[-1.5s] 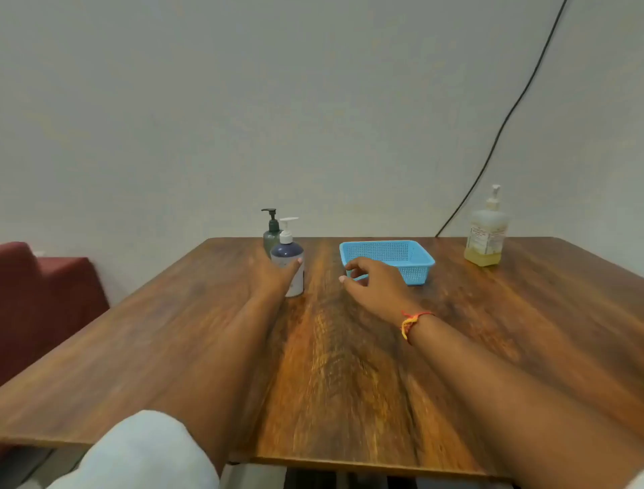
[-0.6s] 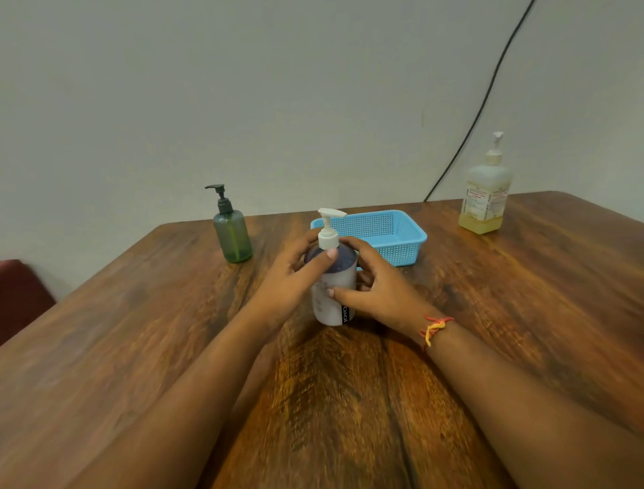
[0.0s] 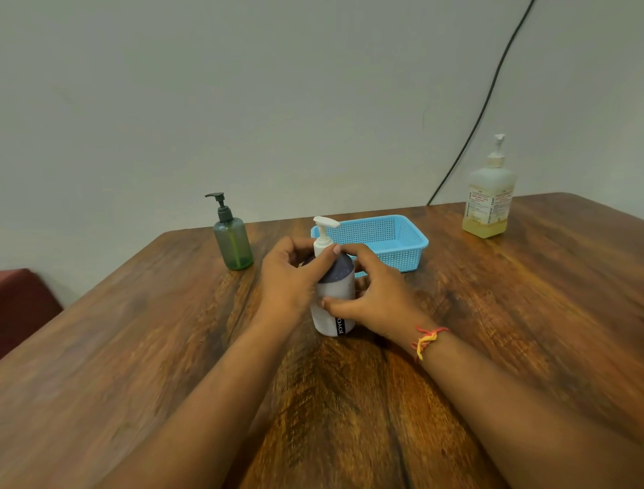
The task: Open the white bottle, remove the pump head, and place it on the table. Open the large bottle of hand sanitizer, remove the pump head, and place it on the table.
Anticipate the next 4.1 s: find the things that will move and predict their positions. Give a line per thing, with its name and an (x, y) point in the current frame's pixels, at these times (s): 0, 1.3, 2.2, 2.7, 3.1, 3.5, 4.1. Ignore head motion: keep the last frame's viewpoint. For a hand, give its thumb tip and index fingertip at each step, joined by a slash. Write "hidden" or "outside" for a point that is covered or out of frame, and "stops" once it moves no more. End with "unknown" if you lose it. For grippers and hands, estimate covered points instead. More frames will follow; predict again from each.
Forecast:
white pump head with straight tube: (324, 244) (318, 227) (219, 201) (273, 285) (275, 287) (276, 294) (276, 294)
left hand: (337, 248)/(325, 245) (319, 237)/(314, 223) (210, 201)/(213, 201) (280, 290)/(271, 282) (280, 291)/(264, 274) (317, 246)/(315, 254) (506, 244)/(474, 234)
right hand: (321, 302)/(334, 246) (321, 302)/(337, 249) (321, 305)/(334, 246) (322, 302)/(338, 243) (325, 303)/(344, 239) (389, 234)/(408, 224) (518, 238)/(532, 235)

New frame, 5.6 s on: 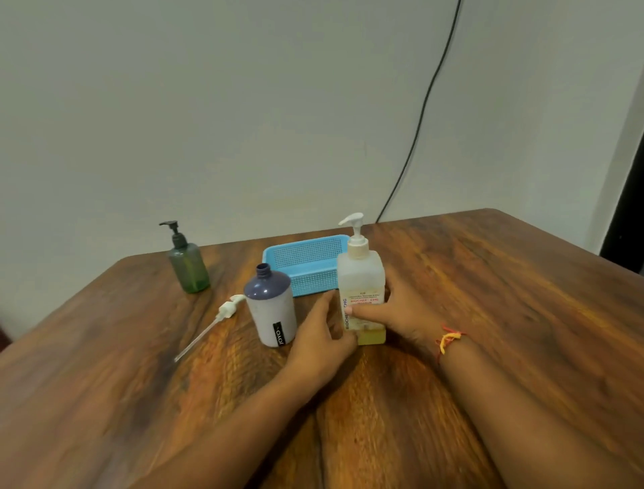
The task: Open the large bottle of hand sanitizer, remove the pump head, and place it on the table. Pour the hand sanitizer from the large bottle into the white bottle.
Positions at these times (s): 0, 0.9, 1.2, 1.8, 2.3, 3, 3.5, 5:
large hand sanitizer bottle: (362, 296) (360, 301) (360, 300) (358, 301) (355, 300) stops
cream-collared pump head with curved tube: (358, 244) (349, 249) (348, 249) (346, 248) (347, 246) (346, 224) (307, 180) (246, 320)
left hand: (357, 331)/(344, 290) (360, 249)/(349, 243) (375, 246)/(355, 239) (369, 247)/(354, 241) (359, 252)/(341, 242) (358, 225)/(340, 223) (307, 162)/(305, 170) (233, 291)/(237, 303)

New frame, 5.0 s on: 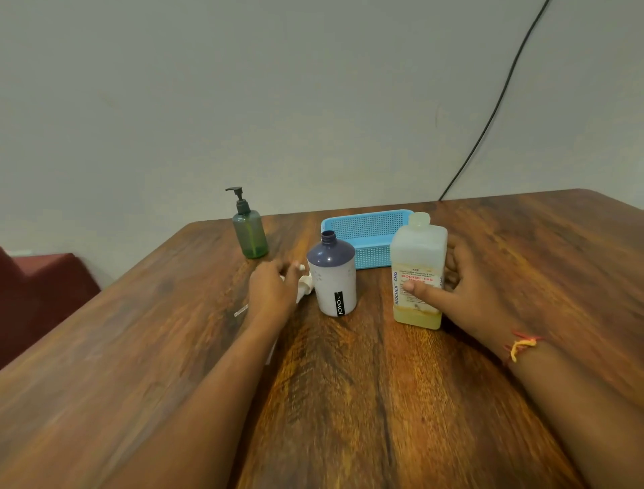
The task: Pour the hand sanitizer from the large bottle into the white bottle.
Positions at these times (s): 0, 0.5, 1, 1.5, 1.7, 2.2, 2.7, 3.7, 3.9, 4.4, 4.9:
large hand sanitizer bottle: (419, 274) (403, 245) (396, 227) (398, 227) stops
left hand: (295, 257)/(297, 270) (354, 274)/(323, 239) (364, 277)/(334, 237) (364, 275)/(334, 231) (364, 277)/(335, 233) stops
right hand: (406, 287)/(426, 237) (385, 257)/(413, 208) (389, 253)/(404, 200) (397, 250)/(400, 200) (400, 249)/(401, 200) (410, 246)/(401, 199) (413, 243)/(401, 197) stops

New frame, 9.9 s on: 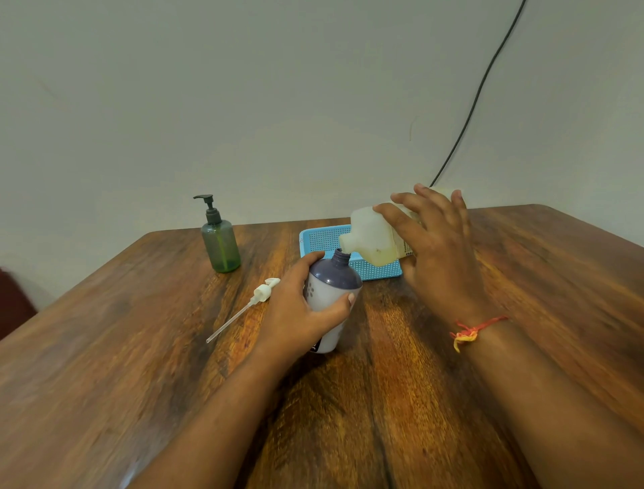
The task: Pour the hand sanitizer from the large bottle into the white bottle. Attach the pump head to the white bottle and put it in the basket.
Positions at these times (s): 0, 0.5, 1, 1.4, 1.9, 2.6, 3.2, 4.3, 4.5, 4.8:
large hand sanitizer bottle: (387, 233) (387, 233) (387, 234) (384, 240) (406, 268) (404, 263) stops
cream-collared pump head with curved tube: hidden hidden hidden hidden hidden (279, 311) (286, 306) (288, 254) (293, 276) (292, 285)
left hand: (354, 298)/(325, 250) (354, 299)/(324, 250) (355, 299)/(324, 249) (351, 297)/(324, 252) (356, 300)/(323, 252) (276, 264)/(276, 263) (288, 314)/(280, 302) (283, 256)/(279, 251) (287, 277)/(284, 271) (288, 286)/(288, 284)
right hand: (412, 250)/(385, 203) (411, 248)/(384, 203) (410, 252)/(384, 204) (383, 268)/(389, 211) (390, 264)/(426, 226) (399, 232)/(435, 217) (328, 296)/(358, 241) (323, 310)/(344, 256) stops

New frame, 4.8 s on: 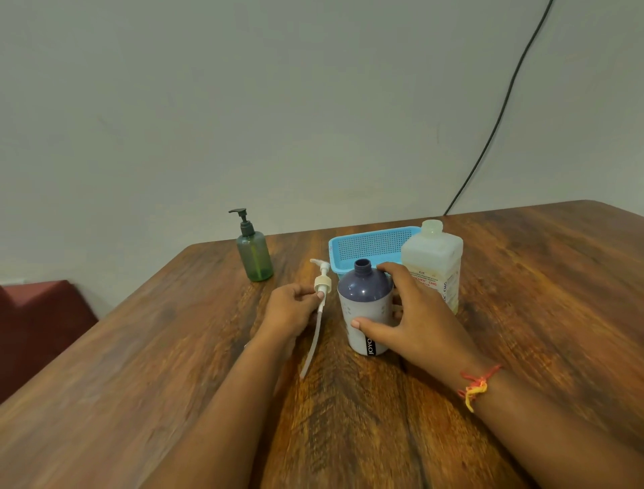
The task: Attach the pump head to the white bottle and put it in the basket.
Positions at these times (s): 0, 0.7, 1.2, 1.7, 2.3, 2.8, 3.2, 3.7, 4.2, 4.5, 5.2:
white pump head with straight tube: hidden (297, 298) (273, 221) (298, 223) (351, 237) (361, 260) stops
cream-collared pump head with curved tube: (322, 293) (325, 311) stops
left hand: (319, 293)/(319, 292) (296, 299)/(289, 294) (271, 214)/(274, 210) (295, 218)/(298, 212) (357, 250)/(357, 235) (373, 267)/(355, 242) (361, 259)/(373, 243) (379, 267)/(360, 235) (375, 264)/(350, 234) (376, 267)/(344, 237) (369, 303)/(362, 266)
right hand: (354, 319)/(374, 262) (353, 319)/(375, 260) (353, 317)/(372, 260) (353, 317)/(371, 258) (351, 318)/(371, 258) (354, 316)/(371, 259) (354, 316)/(370, 261) (355, 316)/(369, 264) (354, 320)/(386, 270) stops

